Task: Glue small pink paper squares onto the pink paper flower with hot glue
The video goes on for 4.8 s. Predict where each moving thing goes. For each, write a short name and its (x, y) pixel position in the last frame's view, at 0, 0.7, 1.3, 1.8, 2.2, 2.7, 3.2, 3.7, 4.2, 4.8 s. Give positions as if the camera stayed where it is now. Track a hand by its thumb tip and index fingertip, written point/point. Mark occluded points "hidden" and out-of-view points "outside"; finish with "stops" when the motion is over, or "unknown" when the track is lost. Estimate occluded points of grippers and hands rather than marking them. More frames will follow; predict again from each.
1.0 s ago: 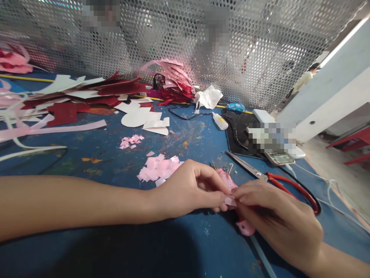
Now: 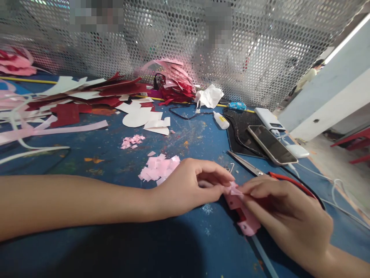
small pink paper square: (235, 189) (237, 198) (237, 199) (234, 202) (233, 204) (235, 205) (228, 191) (227, 191) (228, 192) (233, 193)
left hand: (230, 192)/(234, 185) (235, 202)/(238, 195) (238, 206)/(239, 195) (234, 203)/(234, 182) (228, 205)/(231, 193) (224, 206)/(235, 202) (225, 190)/(241, 183) (224, 194)/(236, 188) (224, 195)/(235, 186) (226, 194)/(237, 178)
right hand: (246, 200)/(253, 203) (246, 202)/(251, 209) (244, 204)/(250, 203) (241, 204)/(247, 203) (238, 205)/(245, 206) (239, 205)/(247, 221) (277, 161)/(289, 138) (262, 160)/(275, 143) (269, 158)/(280, 143) (238, 201)/(231, 195)

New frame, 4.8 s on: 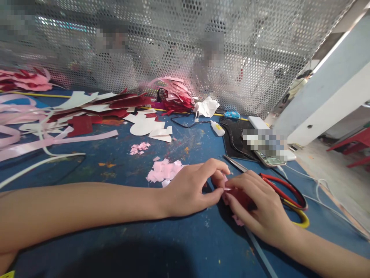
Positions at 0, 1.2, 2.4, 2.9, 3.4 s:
left hand: (221, 190)/(229, 176) (222, 193)/(227, 183) (225, 194)/(228, 194) (232, 197)/(237, 191) (235, 203)/(233, 198)
right hand: (231, 195)/(225, 191) (230, 194)/(230, 196) (233, 194)/(233, 198) (234, 190)/(234, 195) (235, 196)/(227, 189)

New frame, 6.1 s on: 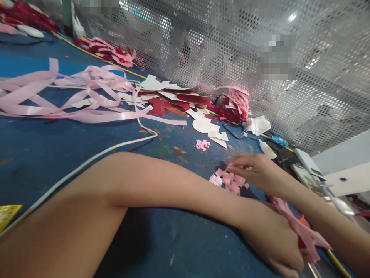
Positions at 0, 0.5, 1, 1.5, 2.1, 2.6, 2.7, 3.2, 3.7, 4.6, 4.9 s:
pink hot glue gun: (301, 232) (301, 232) (301, 232) (301, 232) (331, 239) (333, 245) (332, 245) (328, 241) (325, 237) (290, 212) (290, 212)
small pink paper square: (227, 168) (293, 173) (316, 214) (295, 194) (286, 180) (286, 183) (286, 183) (286, 183) (287, 183) (287, 187) (289, 190)
left hand: outside/(270, 265) (312, 267)/(281, 247) (329, 215)/(316, 213) (301, 193)/(291, 194) (293, 183)/(284, 182) (287, 185)/(287, 185) (288, 185)/(288, 185) (286, 185)/(287, 185) (287, 185)/(288, 185) (295, 191)/(291, 189) (295, 192)/(293, 192)
right hand: (228, 166)/(231, 175) (285, 177)/(283, 180) (306, 217)/(302, 224) (322, 239)/(308, 216) (330, 236)/(322, 220) (334, 240)/(318, 229) (334, 240)/(318, 228) (330, 238)/(315, 226) (329, 236)/(314, 225) (292, 194)/(288, 189) (295, 196)/(289, 194)

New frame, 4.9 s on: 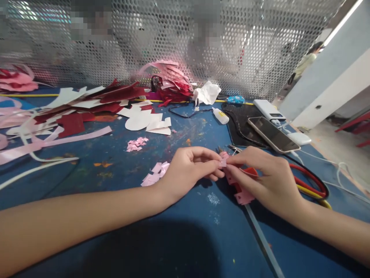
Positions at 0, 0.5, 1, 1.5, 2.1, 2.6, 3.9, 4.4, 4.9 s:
small pink paper square: (223, 163) (225, 165) (225, 165) (227, 161) (229, 165) (228, 167) (227, 179) stops
left hand: (227, 164)/(226, 164) (227, 166)/(228, 166) (229, 166)/(227, 167) (229, 165)/(225, 162) (231, 172)/(222, 161) (229, 172)/(220, 158) (222, 183)/(226, 165) (220, 184)/(224, 168) (221, 183)/(223, 168)
right hand: (231, 167)/(225, 167) (233, 167)/(228, 169) (233, 168)/(226, 166) (235, 166)/(229, 168) (235, 167)/(232, 174) (234, 170)/(232, 176) (233, 179)/(234, 186) (231, 180)/(234, 189) (232, 181)/(235, 190)

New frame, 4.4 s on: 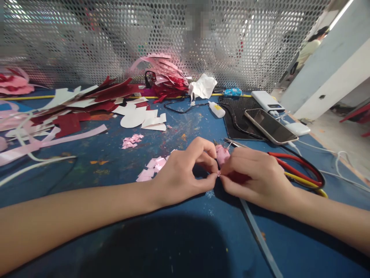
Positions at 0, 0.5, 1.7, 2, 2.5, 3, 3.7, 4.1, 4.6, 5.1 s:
small pink paper square: (219, 174) (218, 174) (129, 141) (109, 133) (119, 138) hidden hidden hidden hidden hidden
small pink paper square: hidden hidden hidden hidden hidden (160, 174) (181, 168) (196, 164) (217, 158) (220, 161)
left hand: (213, 177)/(214, 161) (213, 177)/(214, 162) (231, 228)/(233, 224) (236, 224)/(238, 230) (242, 225)/(249, 231) (231, 230)/(239, 230) (227, 225)/(225, 218) (226, 217)/(221, 214) (217, 160)/(217, 160) (222, 161)/(224, 163)
right hand: (223, 173)/(226, 182) (224, 174)/(227, 183) (132, 137)/(130, 119) (101, 137)/(115, 133) (119, 143)/(128, 143) (159, 175)/(164, 177) (173, 163)/(184, 161) (204, 163)/(200, 165) (216, 164)/(230, 162) (215, 168)/(242, 164)

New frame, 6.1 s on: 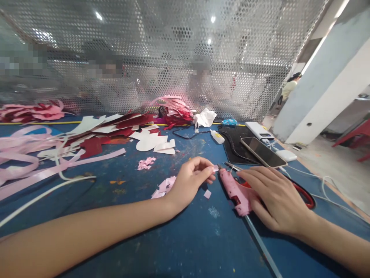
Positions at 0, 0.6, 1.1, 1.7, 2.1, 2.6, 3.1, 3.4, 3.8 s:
pink hot glue gun: (237, 193) (247, 191) (255, 201) (254, 200) (253, 198) (240, 187) (237, 185) stops
small pink paper square: (215, 168) (210, 163) (212, 165) (214, 166) (213, 165) (221, 175) (235, 203) stops
left hand: (216, 169)/(214, 170) (213, 164)/(209, 166) (215, 165)/(212, 167) (215, 167)/(213, 168) (214, 167)/(213, 169) (222, 176)/(219, 178) (240, 200)/(233, 202) (242, 209)/(234, 205) (241, 207)/(234, 204)
right hand: (250, 195)/(238, 179) (251, 195)/(243, 184) (257, 195)/(249, 195) (255, 191)/(251, 197) (253, 190)/(251, 197) (243, 195)/(238, 178) (243, 207)/(235, 201) (242, 205)/(236, 205) (241, 205)/(237, 207)

